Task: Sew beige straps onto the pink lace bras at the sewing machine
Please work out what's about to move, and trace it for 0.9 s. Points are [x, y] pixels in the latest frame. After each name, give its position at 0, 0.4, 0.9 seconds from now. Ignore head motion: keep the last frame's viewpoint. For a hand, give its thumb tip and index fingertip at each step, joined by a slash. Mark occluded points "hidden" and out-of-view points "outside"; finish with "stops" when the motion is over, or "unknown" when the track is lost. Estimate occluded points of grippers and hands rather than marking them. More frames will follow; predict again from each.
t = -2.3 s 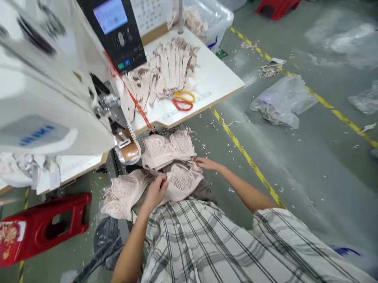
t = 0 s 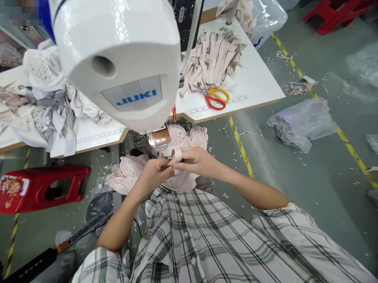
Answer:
pink lace bra: [180, 178] [184, 167] [168, 164]
beige strap: [177, 156] [177, 144] [167, 138]
left hand: [174, 167]/[169, 176] [173, 163]/[171, 162] [160, 147]/[164, 141]
right hand: [174, 167]/[172, 168] [173, 150]/[170, 151] [165, 122]/[169, 123]

